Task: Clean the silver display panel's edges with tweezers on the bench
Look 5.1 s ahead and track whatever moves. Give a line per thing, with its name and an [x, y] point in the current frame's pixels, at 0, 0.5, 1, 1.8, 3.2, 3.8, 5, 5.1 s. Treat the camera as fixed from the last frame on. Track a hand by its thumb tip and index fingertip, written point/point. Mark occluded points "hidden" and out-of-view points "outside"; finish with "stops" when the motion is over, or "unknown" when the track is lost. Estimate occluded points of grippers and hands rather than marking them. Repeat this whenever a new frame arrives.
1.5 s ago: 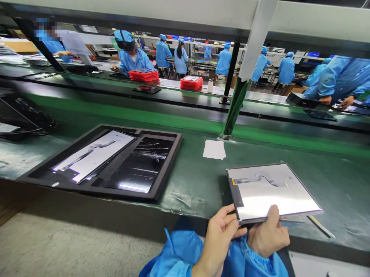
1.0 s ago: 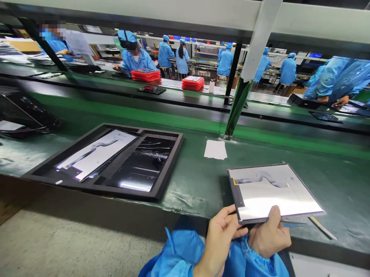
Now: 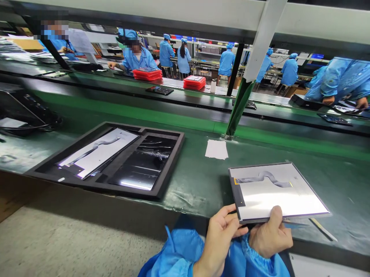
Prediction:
silver display panel with ribbon cable: [277, 192] [278, 191] [279, 190] [225, 189] [240, 195] stops
metal tweezers: [295, 223] [295, 223] [295, 224] [271, 205] [281, 249] [278, 247] [274, 242] [274, 243]
left hand: [244, 214]/[242, 206] [244, 211]/[243, 205] [244, 210]/[242, 205] [227, 213]/[223, 221] [240, 224]/[258, 221] [239, 224]/[254, 222] stops
right hand: [275, 206]/[271, 216] [275, 206]/[271, 215] [276, 206]/[272, 216] [269, 207]/[262, 204] [284, 253]/[274, 245] [282, 250]/[270, 243] [274, 238]/[271, 250] [274, 239]/[270, 250]

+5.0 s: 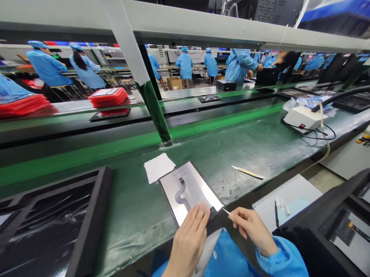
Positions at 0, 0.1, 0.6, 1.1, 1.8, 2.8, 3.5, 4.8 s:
metal tweezers: [230, 215] [230, 215] [231, 216] [231, 217] [231, 218] [237, 220] [244, 215] [271, 207]
right hand: [228, 212]/[231, 222] [228, 212]/[231, 222] [228, 213]/[230, 222] [229, 213]/[229, 222] [230, 215]/[232, 225] [236, 217]/[240, 228] [244, 214]/[248, 225] [270, 204]/[270, 216]

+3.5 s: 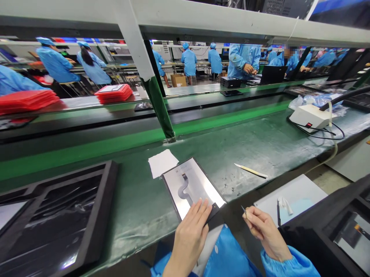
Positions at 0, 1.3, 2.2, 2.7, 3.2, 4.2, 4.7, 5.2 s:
metal tweezers: [246, 212] [274, 205] [241, 187] [244, 192] [237, 215] [236, 209] stops
left hand: [199, 221]/[212, 204] [199, 220]/[210, 205] [223, 180]/[223, 182] [223, 172]/[226, 174] [204, 234]/[206, 210] [195, 222]/[210, 210] stops
right hand: [246, 211]/[250, 222] [273, 202]/[272, 214] [240, 185]/[237, 187] [243, 192]/[240, 193] [239, 214]/[234, 215] [238, 209]/[233, 211] stops

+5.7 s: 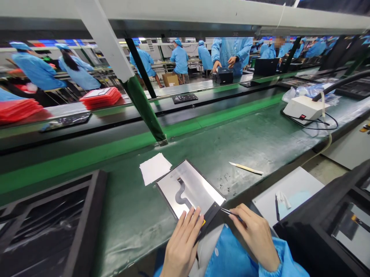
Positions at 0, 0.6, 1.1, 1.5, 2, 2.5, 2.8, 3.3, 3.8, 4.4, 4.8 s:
metal tweezers: [232, 213] [230, 212] [230, 214] [230, 220] [231, 213] [230, 213] [230, 215] [232, 217] [235, 211] [229, 202] [233, 198]
right hand: [233, 214]/[229, 216] [232, 213]/[228, 216] [231, 211]/[231, 222] [229, 215]/[230, 226] [231, 213]/[230, 216] [231, 211]/[230, 220] [230, 211]/[230, 222] [232, 214]/[232, 224] [235, 211]/[234, 216] [217, 208]/[219, 197] [226, 197]/[221, 194]

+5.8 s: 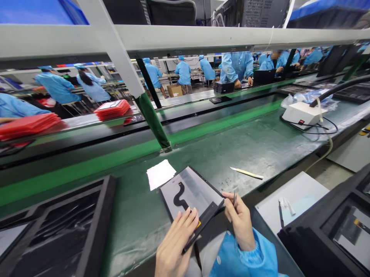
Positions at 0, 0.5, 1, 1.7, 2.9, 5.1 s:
silver display panel with ribbon cable: [191, 204] [191, 203] [192, 203] [190, 208] [189, 209] [175, 222]
metal tweezers: [235, 200] [237, 204] [237, 207] [228, 194] [234, 203] hidden
left hand: [192, 233]/[199, 220] [192, 237]/[202, 223] [192, 239]/[203, 225] [198, 240]/[191, 217] [160, 241]/[173, 225] [219, 231]/[224, 230]
right hand: [227, 199]/[222, 195] [224, 206]/[225, 200] [223, 209]/[226, 203] [214, 198]/[218, 204] [220, 209]/[221, 207] [235, 201]/[231, 197]

